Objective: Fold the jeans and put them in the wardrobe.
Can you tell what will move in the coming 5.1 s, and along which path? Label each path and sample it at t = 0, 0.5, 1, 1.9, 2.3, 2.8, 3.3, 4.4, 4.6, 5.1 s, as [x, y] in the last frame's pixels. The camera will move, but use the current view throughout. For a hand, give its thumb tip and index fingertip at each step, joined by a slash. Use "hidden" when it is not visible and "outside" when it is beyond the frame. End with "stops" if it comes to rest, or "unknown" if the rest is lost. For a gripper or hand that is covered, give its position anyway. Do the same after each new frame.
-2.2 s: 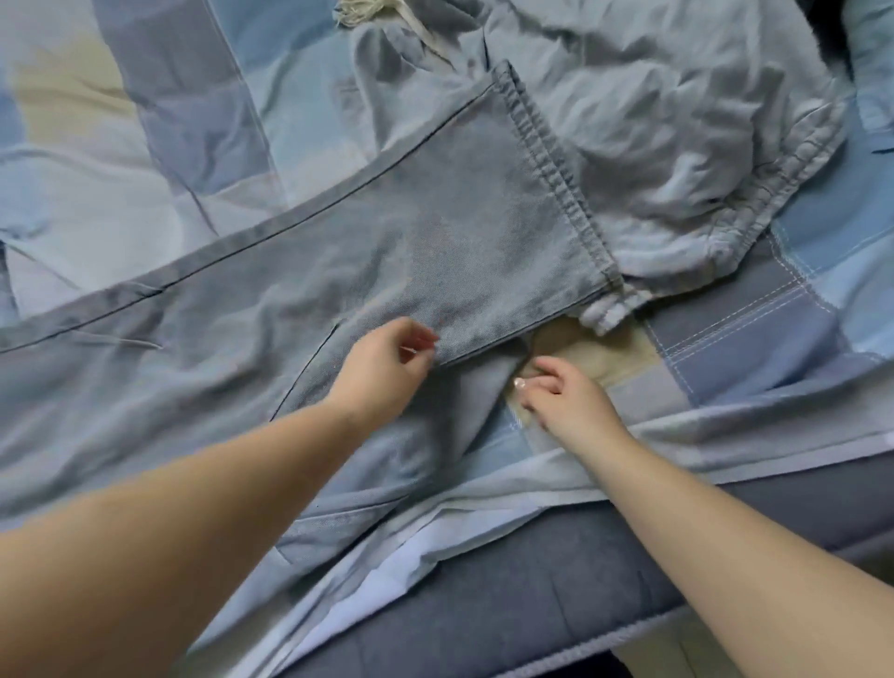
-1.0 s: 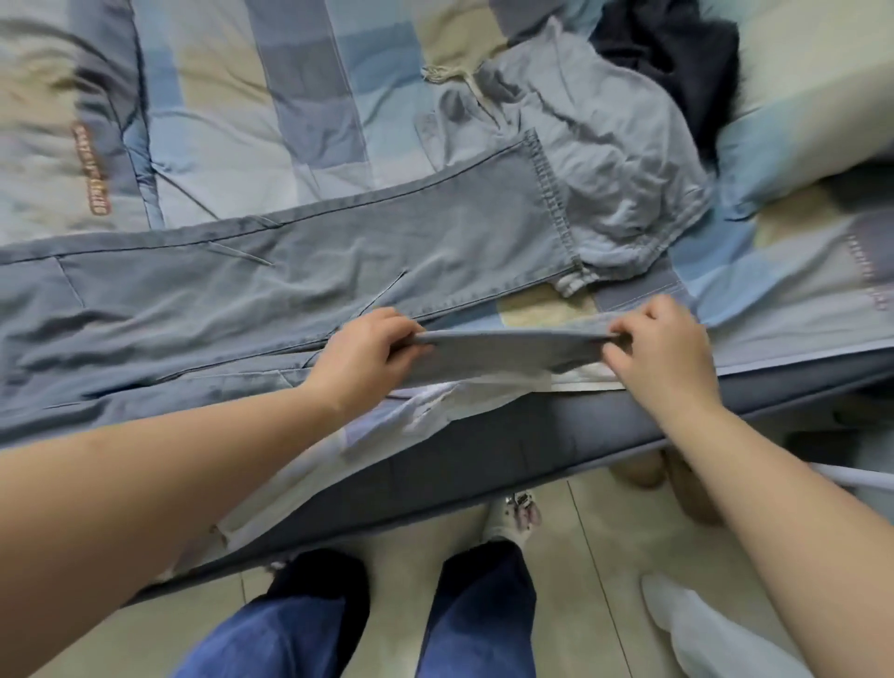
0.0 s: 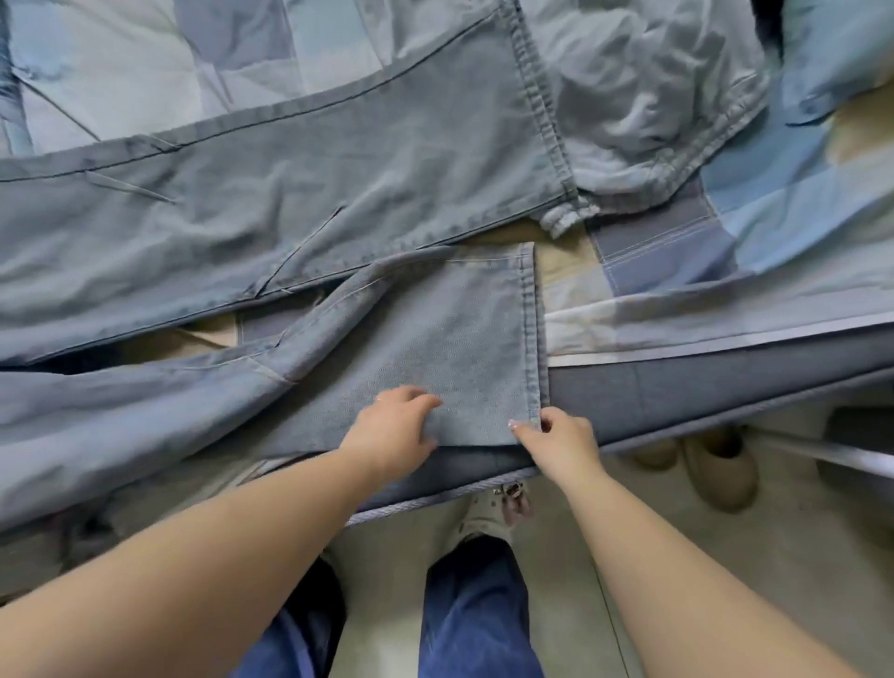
light blue-gray jeans: [196, 280] [234, 290] [191, 356] [296, 306] [275, 317] [268, 256] [258, 281] [229, 255] [229, 255] [278, 268]
left hand: [433, 433]/[440, 392] [476, 439]/[489, 376] [363, 437]/[363, 397] outside outside outside outside [90, 307]/[104, 298] [216, 354]/[231, 346] [366, 423]/[415, 387]
right hand: [512, 418]/[523, 428] [666, 384]/[679, 385] [395, 394]/[394, 369] outside outside outside outside [198, 255]/[161, 251] [324, 309]/[306, 309] [535, 391]/[505, 371]

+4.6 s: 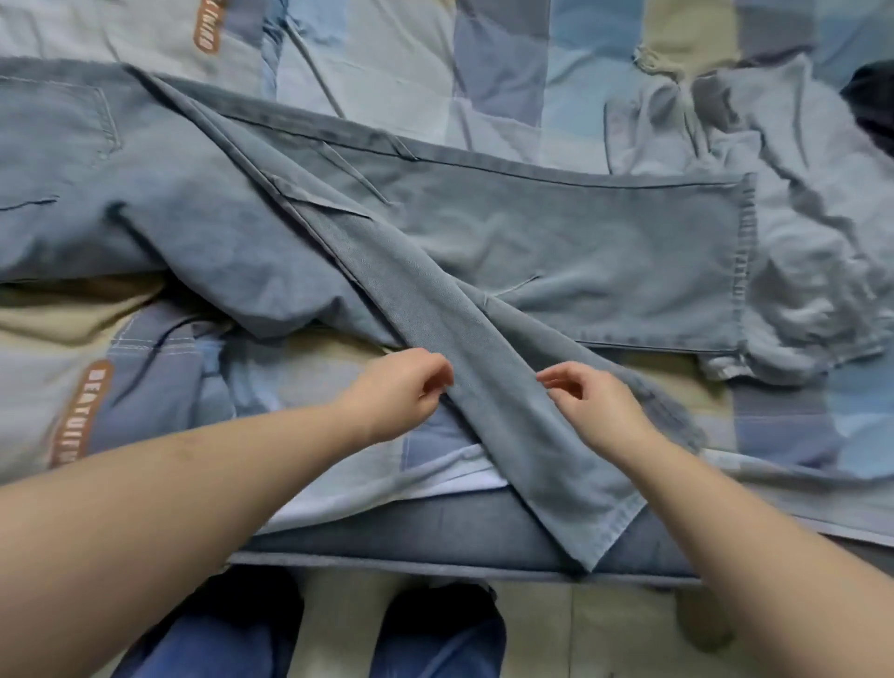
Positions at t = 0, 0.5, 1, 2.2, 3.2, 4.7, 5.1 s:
light blue-gray jeans: [349, 245] [386, 274] [374, 264] [425, 267] [471, 209] [77, 172] [96, 163]
left hand: [434, 388]/[444, 383] [507, 491]/[550, 469] [625, 383]/[616, 375] [610, 356]/[605, 294] [582, 35]/outside [43, 159]/[57, 129] [301, 233]/[309, 188]
right hand: [551, 388]/[532, 381] [673, 521]/[640, 488] [705, 443]/[703, 416] [737, 312]/[736, 322] [533, 235]/[529, 155] [126, 220]/[160, 206] [329, 304]/[322, 318]

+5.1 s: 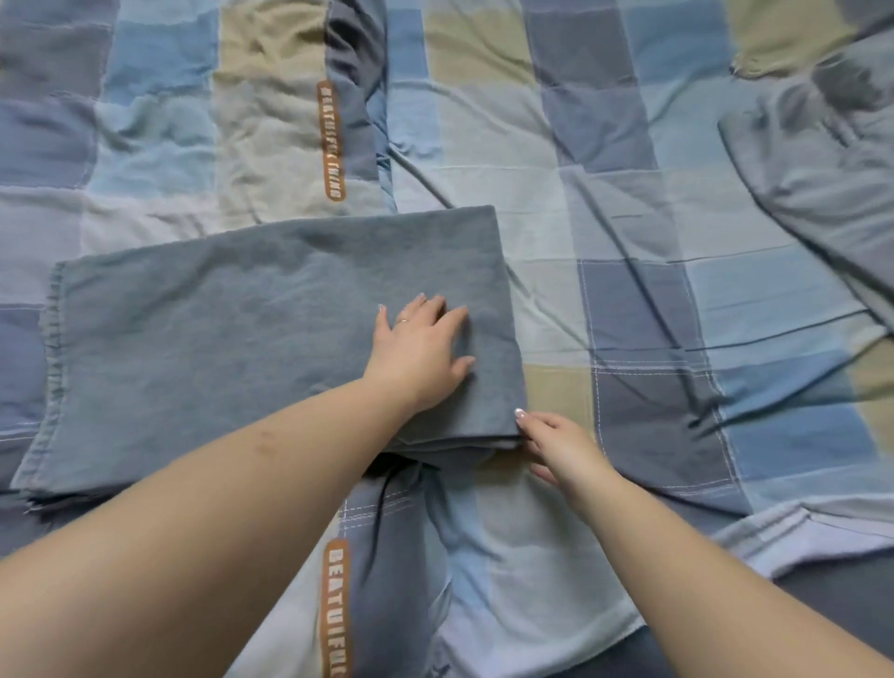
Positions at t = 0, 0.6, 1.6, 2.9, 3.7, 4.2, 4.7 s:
light blue-gray jeans: [279, 335] [376, 308] [368, 416] [192, 366] [230, 384] [212, 398] [256, 385]
left hand: [471, 352]/[463, 303] [547, 347]/[548, 290] [542, 335]/[491, 276] [137, 312]/[116, 260] [281, 236]/[276, 208] [245, 351]/[244, 291] [256, 365]/[232, 313]
right hand: [508, 414]/[503, 430] [543, 457]/[544, 456] [438, 415]/[443, 359] [250, 474]/[256, 437] [320, 500]/[300, 464] [201, 358]/[223, 315] [268, 369]/[299, 313]

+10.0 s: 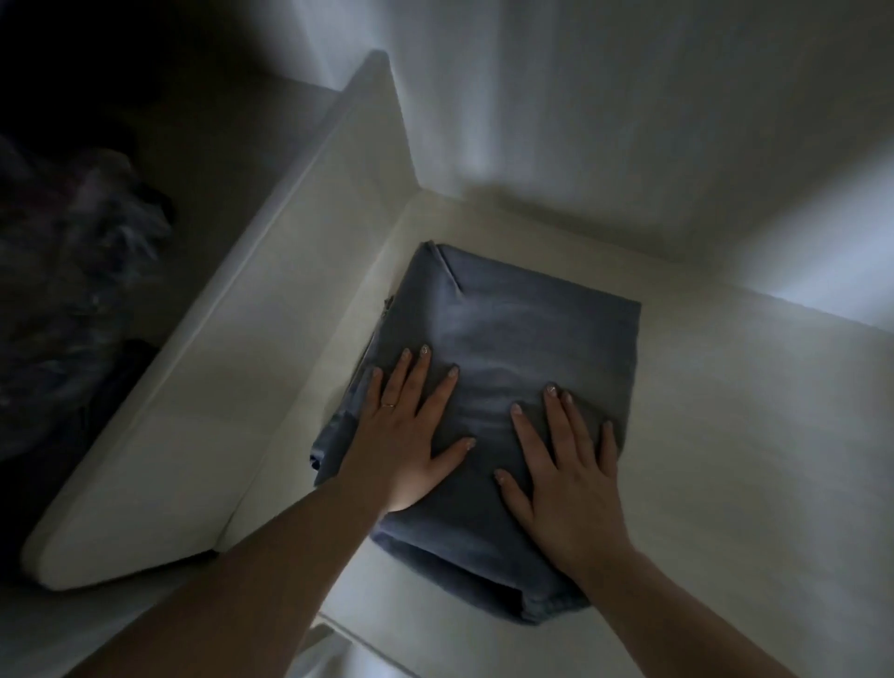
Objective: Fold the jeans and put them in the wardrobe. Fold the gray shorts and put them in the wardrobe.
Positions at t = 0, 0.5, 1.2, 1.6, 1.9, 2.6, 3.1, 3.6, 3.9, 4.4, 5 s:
light blue-gray jeans: [486, 412] [468, 296] [472, 290] [450, 330] [450, 330] [450, 330] hidden hidden hidden hidden hidden
left hand: [470, 437]/[451, 365] [447, 322]/[435, 258] [430, 316]/[424, 283] [417, 542]/[406, 512] unknown
right hand: [502, 460]/[521, 409] [472, 340]/[494, 307] [495, 351]/[522, 307] [544, 599]/[579, 510] unknown

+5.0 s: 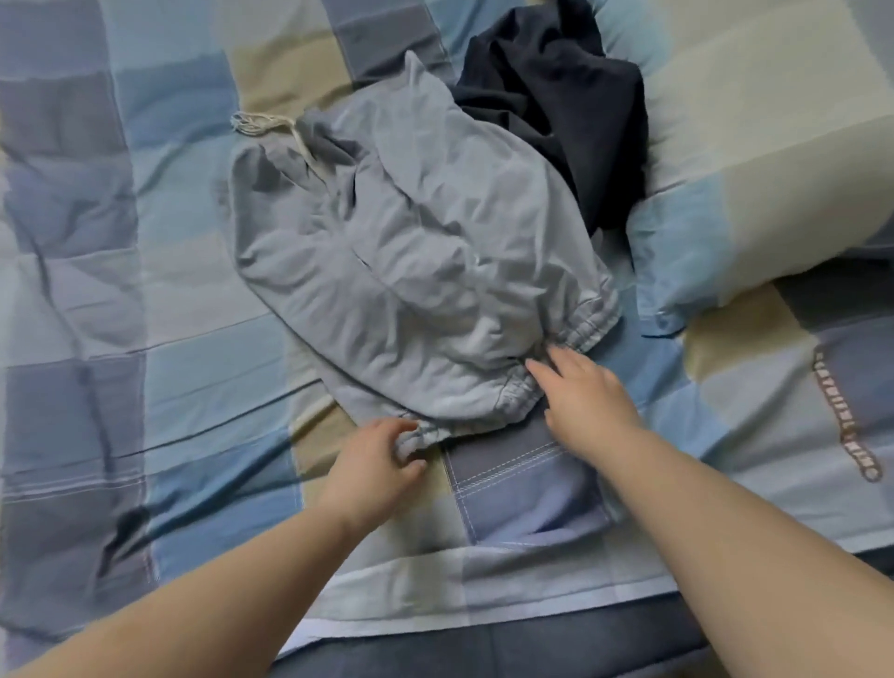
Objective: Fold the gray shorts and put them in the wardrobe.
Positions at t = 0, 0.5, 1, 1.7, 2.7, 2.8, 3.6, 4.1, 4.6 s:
gray drawstring shorts: [419, 266] [420, 278] [377, 251] outside outside hidden outside [159, 594] [250, 510]
left hand: [421, 455]/[415, 417] [385, 441]/[399, 416] [69, 394]/[64, 376] unknown
right hand: [548, 392]/[528, 349] [564, 423]/[549, 394] [584, 290]/[563, 283] unknown

